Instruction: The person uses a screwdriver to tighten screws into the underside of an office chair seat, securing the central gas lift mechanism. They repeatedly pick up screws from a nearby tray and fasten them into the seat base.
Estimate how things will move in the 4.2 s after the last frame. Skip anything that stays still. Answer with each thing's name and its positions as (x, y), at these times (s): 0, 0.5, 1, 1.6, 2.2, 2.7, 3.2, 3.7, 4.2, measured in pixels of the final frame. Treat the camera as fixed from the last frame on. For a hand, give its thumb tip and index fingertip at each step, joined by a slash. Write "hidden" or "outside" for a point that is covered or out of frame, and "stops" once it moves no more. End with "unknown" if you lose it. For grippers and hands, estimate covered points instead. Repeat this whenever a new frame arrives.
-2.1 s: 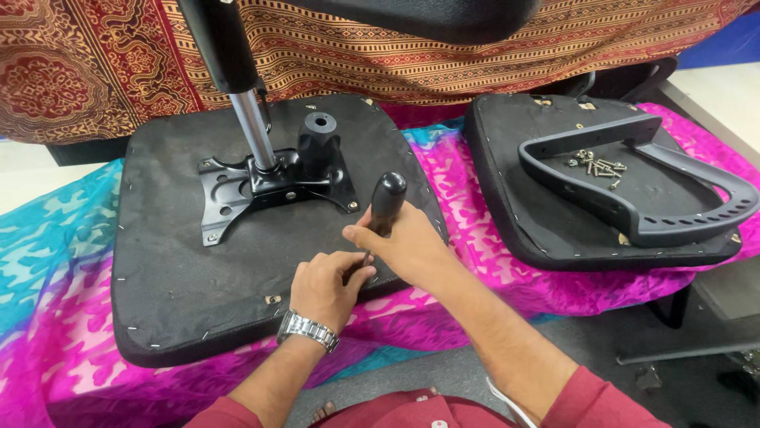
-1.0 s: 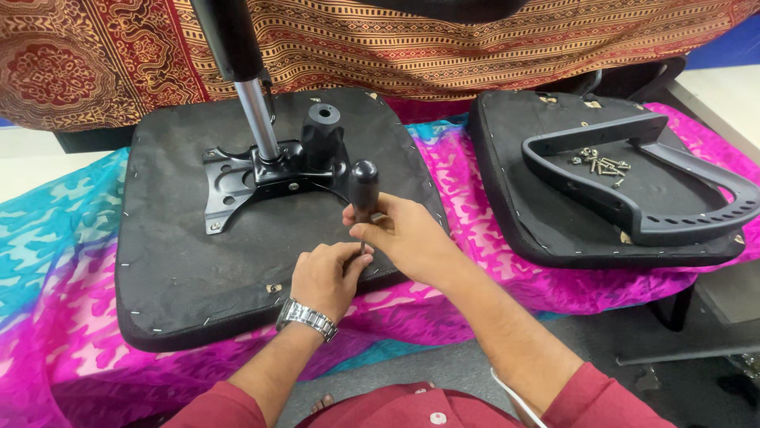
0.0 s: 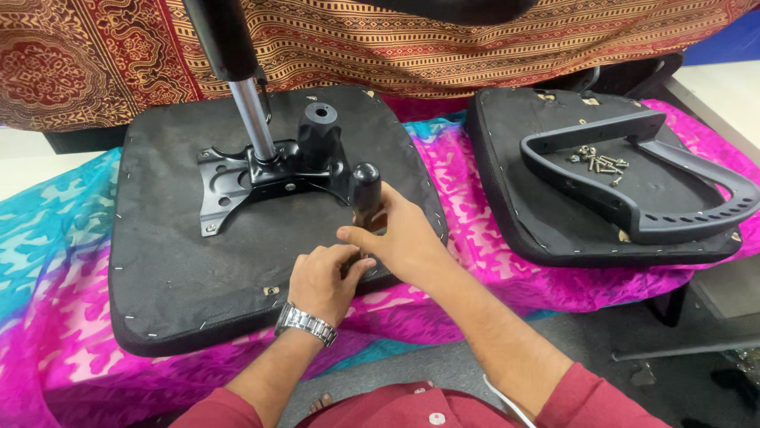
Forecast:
right hand: (347, 234)/(363, 212) (346, 233)/(341, 210) (351, 231)/(367, 208) (347, 238)/(358, 216) (355, 237)/(353, 226) (357, 237)/(370, 218) (354, 233)/(349, 216) (351, 235)/(353, 215) (351, 229)/(359, 212)

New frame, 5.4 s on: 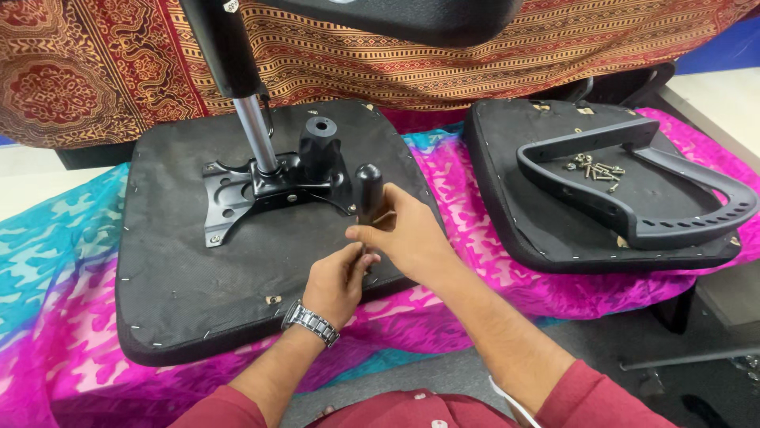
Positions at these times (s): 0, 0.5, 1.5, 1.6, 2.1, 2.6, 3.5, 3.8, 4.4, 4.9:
right hand: (357, 235)/(370, 218) (346, 241)/(354, 216) (354, 236)/(374, 207) (351, 234)/(349, 210) (351, 241)/(367, 223) (356, 236)/(346, 215) (349, 246)/(364, 218) (354, 243)/(375, 221) (349, 246)/(360, 226) (352, 236)/(348, 210)

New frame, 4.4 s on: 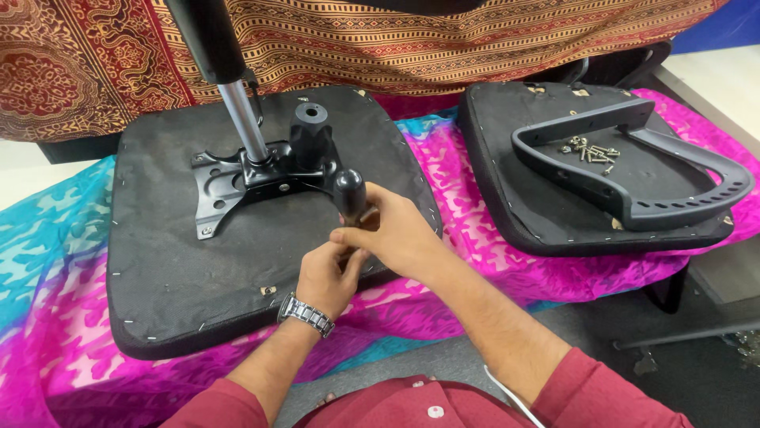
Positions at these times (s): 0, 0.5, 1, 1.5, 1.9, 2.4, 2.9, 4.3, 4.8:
black-handled screwdriver: (350, 204) (357, 195) (353, 197) (350, 196) (350, 198) (366, 202) (352, 200) (353, 199) (353, 213)
right hand: (339, 237)/(350, 217) (341, 227)/(337, 201) (336, 230)/(350, 209) (337, 227)/(338, 204) (339, 228)/(331, 208) (344, 234)/(362, 210) (337, 232)/(333, 217) (339, 232)/(343, 212) (337, 247)/(356, 218)

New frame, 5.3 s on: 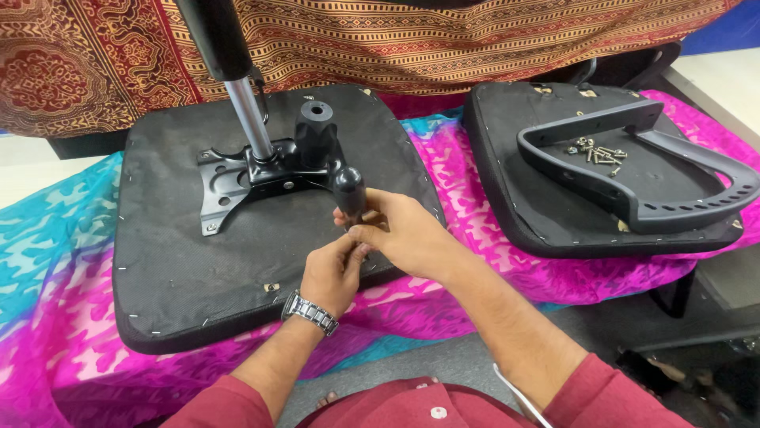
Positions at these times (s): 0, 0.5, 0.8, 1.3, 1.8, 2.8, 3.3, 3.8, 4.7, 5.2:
black-handled screwdriver: (350, 202) (369, 206) (358, 201) (372, 197) (361, 197) (375, 195) (363, 197) (364, 200) (354, 203) (495, 148)
left hand: (362, 247)/(363, 244) (368, 248)/(364, 248) (366, 248)/(362, 246) (367, 245)/(368, 245) (369, 248)/(371, 243) (374, 248)/(366, 241) (370, 246)/(364, 248) (367, 245)/(368, 241) (362, 246)/(366, 245) (506, 249)/(492, 234)
right hand: (345, 234)/(335, 211) (348, 232)/(366, 204) (345, 233)/(361, 208) (352, 243)/(359, 203) (353, 232)/(353, 211) (356, 230)/(352, 214) (346, 232)/(360, 206) (348, 235)/(359, 212) (351, 242)/(359, 219) (480, 163)/(475, 157)

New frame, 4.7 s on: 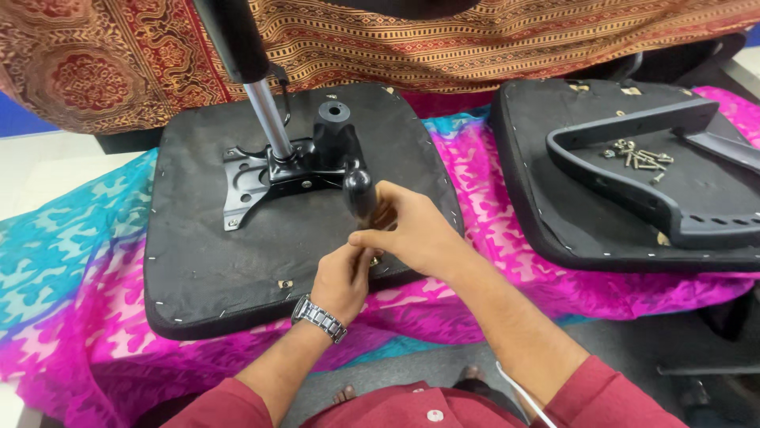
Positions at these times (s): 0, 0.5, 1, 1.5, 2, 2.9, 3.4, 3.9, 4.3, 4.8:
black-handled screwdriver: (361, 203) (514, 157) (587, 180) (633, 172) (646, 152) (456, 192) (328, 239) (307, 245) (321, 197) (311, 189)
small silver screw: (657, 178) (657, 178) (657, 178) (681, 173) hidden hidden hidden hidden (205, 283) (200, 287)
left hand: (370, 246)/(374, 246) (517, 264)/(506, 247) (561, 235)/(558, 231) (558, 243)/(559, 241) (558, 238)/(559, 236) (441, 220)/(442, 213) (276, 253)/(283, 245) (293, 276)/(296, 260) (299, 268)/(298, 261) (298, 270)/(300, 260)
right hand: (354, 241)/(365, 219) (496, 171)/(492, 165) (577, 198)/(575, 195) (631, 186)/(634, 175) (626, 159)/(613, 165) (442, 210)/(449, 207) (310, 259)/(317, 266) (286, 267)/(303, 269) (309, 212)/(315, 201) (292, 201)/(300, 182)

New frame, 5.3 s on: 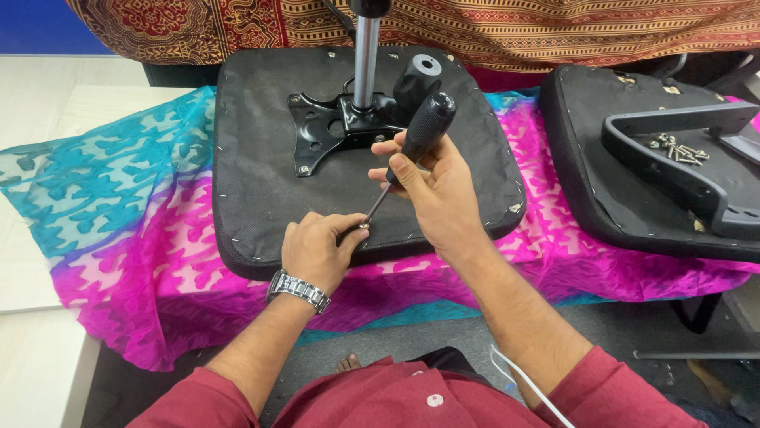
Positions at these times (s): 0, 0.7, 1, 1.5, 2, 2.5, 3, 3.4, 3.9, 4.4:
black-handled screwdriver: (417, 145) (403, 142) (389, 144) (385, 148) (369, 140) (376, 147) (369, 152) (372, 153) (360, 155) (376, 152)
right hand: (397, 157)/(399, 139) (376, 170)/(389, 151) (358, 179)/(371, 159) (353, 186)/(353, 155) (350, 184)/(352, 160) (348, 186)/(361, 167) (349, 191)/(354, 169) (345, 191)/(357, 160) (341, 199)/(338, 184) (348, 191)/(353, 172)

